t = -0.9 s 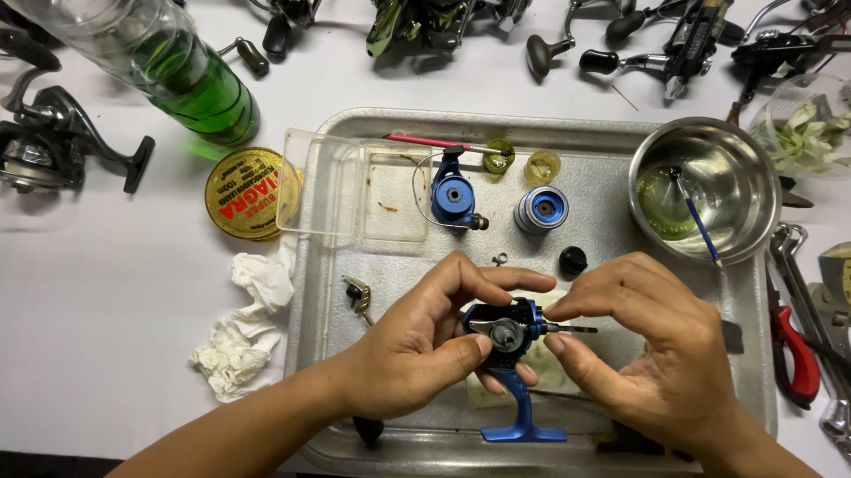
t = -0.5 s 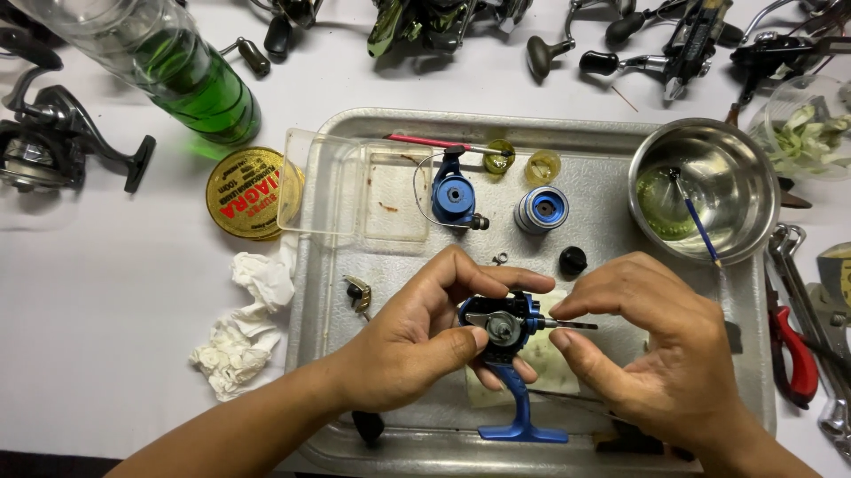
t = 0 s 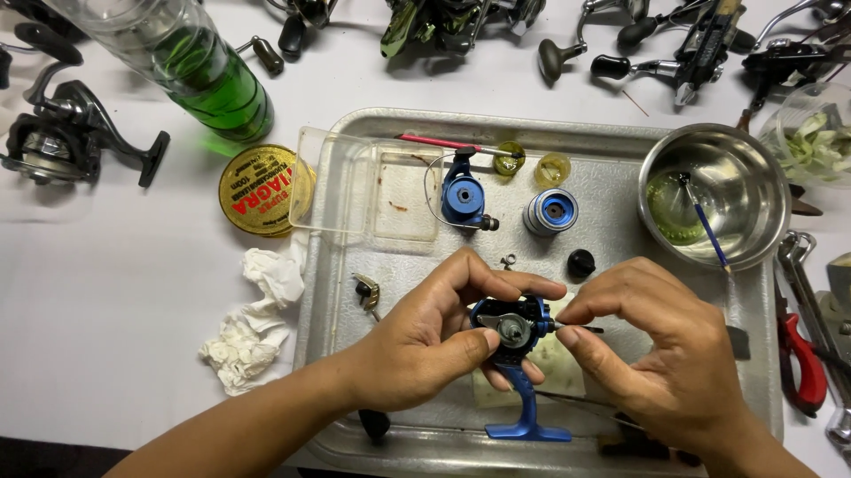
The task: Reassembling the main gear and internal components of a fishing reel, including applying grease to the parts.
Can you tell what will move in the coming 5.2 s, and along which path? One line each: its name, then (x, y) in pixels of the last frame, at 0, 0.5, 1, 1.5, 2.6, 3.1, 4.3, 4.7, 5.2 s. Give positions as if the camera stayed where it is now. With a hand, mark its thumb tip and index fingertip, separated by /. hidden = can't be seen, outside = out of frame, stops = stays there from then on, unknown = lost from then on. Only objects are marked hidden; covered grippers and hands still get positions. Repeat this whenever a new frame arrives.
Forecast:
left hand: (501, 332)/(507, 307) (501, 331)/(504, 307) (500, 330)/(504, 305) (500, 329)/(503, 305) (486, 316)/(505, 298) (487, 321)/(510, 301) (499, 329)/(510, 293) (510, 336)/(532, 292) (506, 332)/(540, 295)
right hand: (559, 324)/(568, 325) (564, 325)/(567, 327) (566, 324)/(568, 328) (568, 319)/(563, 326) (557, 335)/(529, 329) (556, 341)/(527, 334) (551, 330)/(555, 287) (675, 261)/(649, 279) (483, 152)/(472, 134)

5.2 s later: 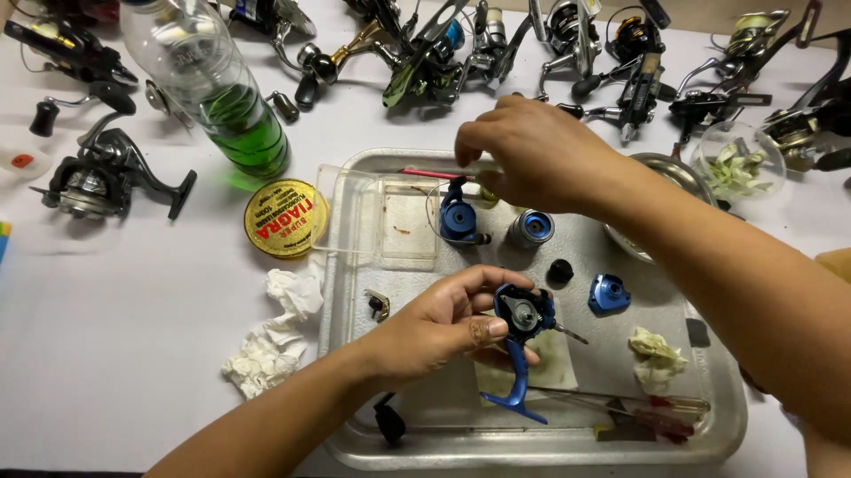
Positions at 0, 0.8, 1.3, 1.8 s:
red-handled small brush: (452, 175) (472, 142) (541, 130) (527, 158)
right hand: (474, 181)/(464, 167) (487, 151)/(454, 119) (527, 150)/(527, 138) (512, 174)/(513, 166)

